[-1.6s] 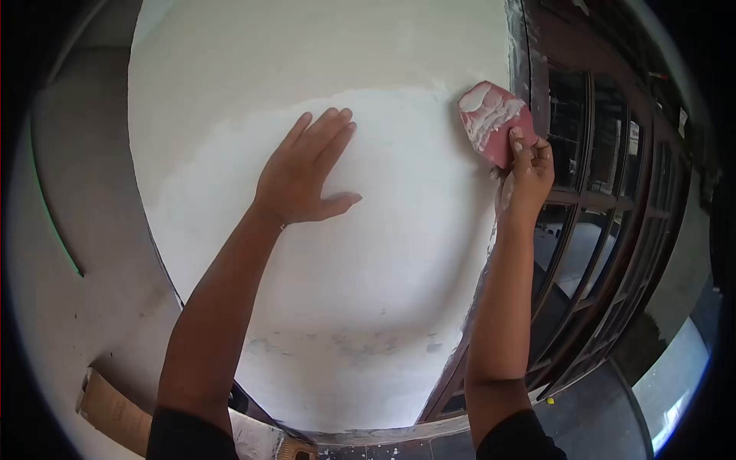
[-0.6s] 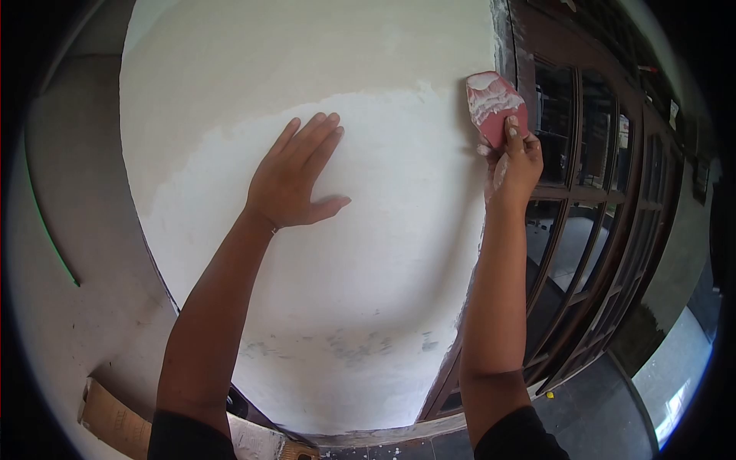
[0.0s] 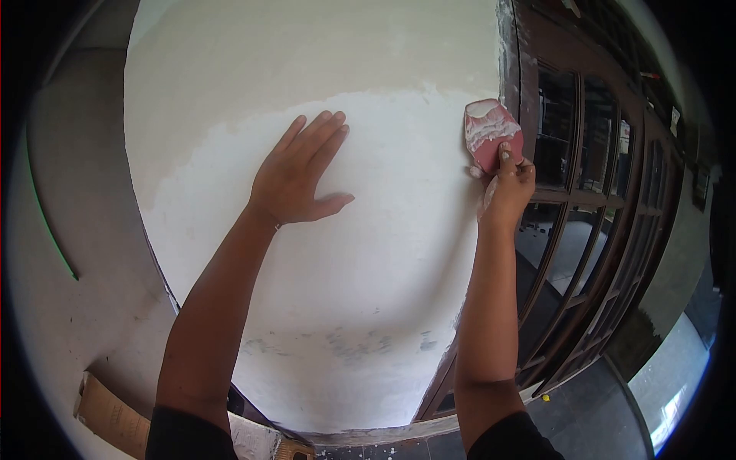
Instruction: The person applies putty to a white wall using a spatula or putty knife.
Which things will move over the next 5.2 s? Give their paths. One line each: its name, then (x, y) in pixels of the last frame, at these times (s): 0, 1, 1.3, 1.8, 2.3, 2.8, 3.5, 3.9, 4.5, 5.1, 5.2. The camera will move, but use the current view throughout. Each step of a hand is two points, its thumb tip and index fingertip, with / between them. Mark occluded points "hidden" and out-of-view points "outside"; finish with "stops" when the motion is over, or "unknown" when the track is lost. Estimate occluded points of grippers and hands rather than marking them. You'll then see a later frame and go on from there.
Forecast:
red plastic putty scraper: (492, 136) (299, 422) (254, 437) (246, 458) outside outside outside (253, 450) (224, 429) (314, 214) (368, 143)
left hand: (343, 191)/(345, 128) (256, 448)/(254, 439) (204, 459)/(206, 452) outside outside outside outside outside (184, 448)/(203, 446) (188, 308)/(181, 250) (234, 250)/(207, 185)
right hand: (504, 145)/(509, 152) (306, 424)/(307, 416) (257, 439)/(260, 433) (249, 456)/(251, 452) (248, 458)/(251, 456) (249, 459)/(252, 458) (253, 457)/(256, 455) (252, 449)/(254, 446) (234, 420)/(225, 419) (354, 225)/(328, 204) (419, 151)/(391, 133)

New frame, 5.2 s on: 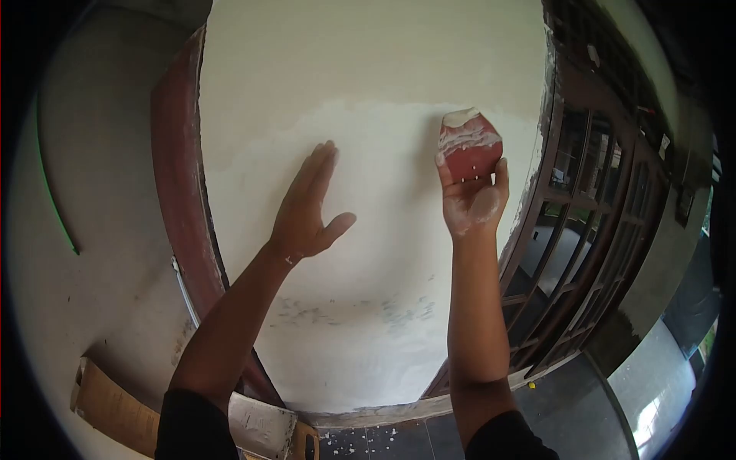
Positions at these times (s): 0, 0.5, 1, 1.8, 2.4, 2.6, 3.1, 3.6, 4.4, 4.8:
red plastic putty scraper: (469, 146) (487, 94) (488, 103) (488, 102) (493, 106) (488, 101) (523, 93) (511, 88) (500, 82) (500, 80)
left hand: (354, 214)/(334, 152) (401, 185)/(410, 127) (401, 182)/(411, 129) unknown
right hand: (506, 159)/(484, 143) (470, 110)/(492, 89) (470, 121)/(489, 101) (472, 117)/(488, 98) (476, 121)/(494, 102) (472, 119)/(489, 97) (535, 95)/(535, 96) (522, 86)/(522, 88) (511, 81)/(513, 82) (514, 81)/(516, 85)

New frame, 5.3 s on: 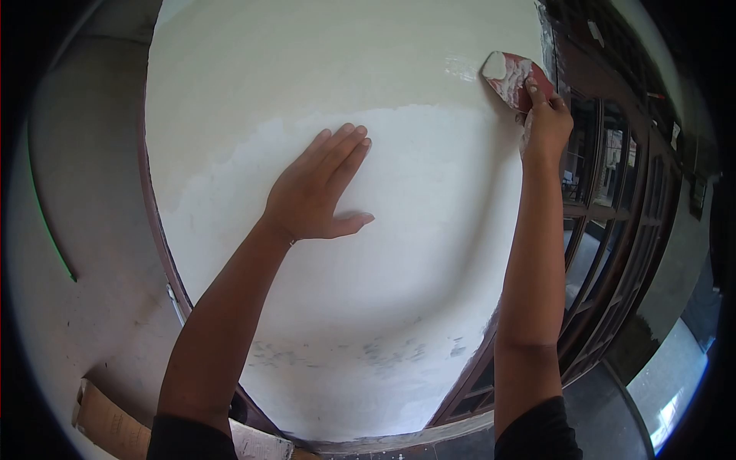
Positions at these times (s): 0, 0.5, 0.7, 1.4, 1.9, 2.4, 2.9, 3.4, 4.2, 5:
red plastic putty scraper: (517, 84) (489, 76) (527, 99) (522, 98) (512, 82) (476, 67) (517, 98) (529, 93) (486, 87) (503, 87)
right hand: (517, 75)/(520, 79) (507, 76)/(512, 80) (534, 90)/(535, 95) (527, 90)/(530, 96) (523, 81)/(526, 86) (494, 67)/(501, 72) (520, 92)/(526, 99) (538, 94)/(542, 100) (497, 122)/(489, 86) (514, 124)/(512, 92)

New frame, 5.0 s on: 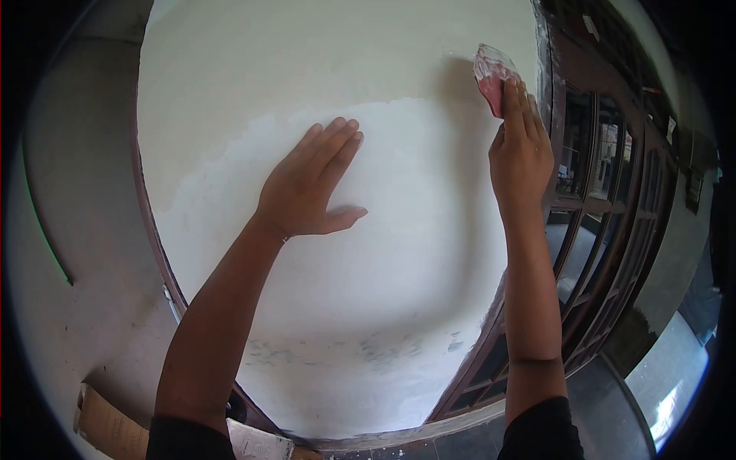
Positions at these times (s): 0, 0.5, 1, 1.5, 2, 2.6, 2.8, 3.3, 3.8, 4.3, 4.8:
red plastic putty scraper: (498, 79) (483, 97) (461, 131) (459, 170) (367, 373) (269, 450) outside outside outside outside outside
right hand: (509, 117)/(507, 85) (495, 131)/(493, 96) (478, 160)/(470, 123) (471, 206)/(470, 168) (380, 384)/(379, 377) (277, 453)/(275, 444) outside outside outside outside outside

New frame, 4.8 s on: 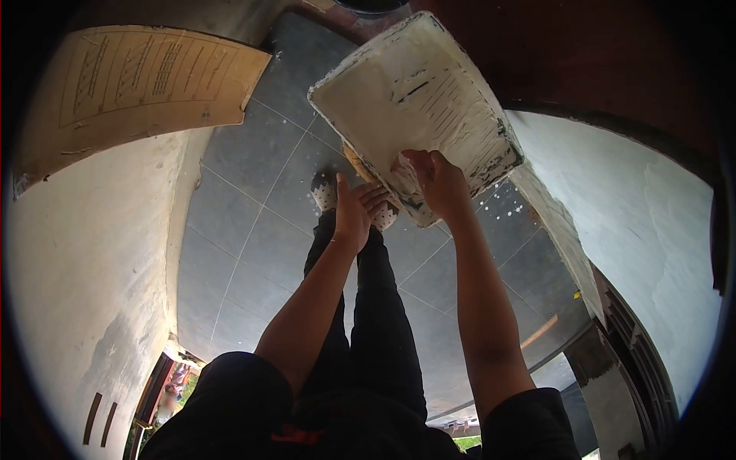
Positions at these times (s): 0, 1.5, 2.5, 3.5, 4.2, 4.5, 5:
red plastic putty scraper: (414, 172) (502, 246) hidden hidden hidden hidden hidden
left hand: (337, 173)/(380, 184) (299, 228)/(342, 232) unknown
right hand: (421, 164)/(429, 164) (536, 244)/(514, 213) unknown

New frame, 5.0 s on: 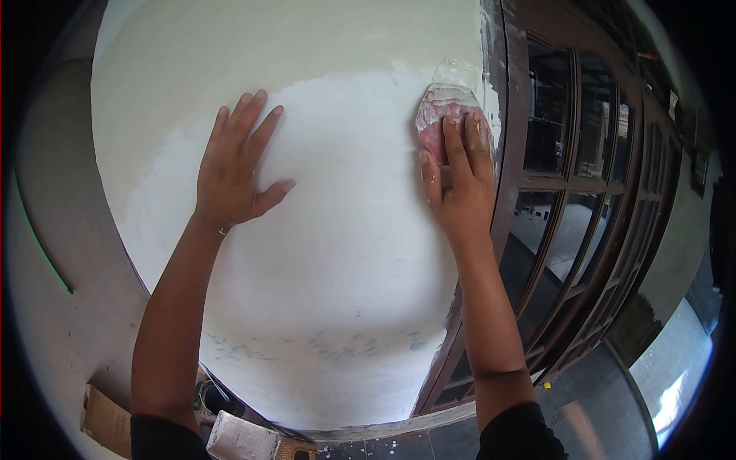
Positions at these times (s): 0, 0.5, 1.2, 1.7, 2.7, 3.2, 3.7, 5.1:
red plastic putty scraper: (450, 123) (457, 117) (458, 116) (455, 133) (466, 108) (454, 111) (465, 113) (444, 138)
right hand: (424, 148)/(447, 114) (431, 146)/(454, 112) (432, 145)/(455, 112) (428, 160)/(451, 126) (433, 144)/(463, 107) (426, 141)/(457, 105) (433, 150)/(462, 113) (425, 174)/(438, 141)

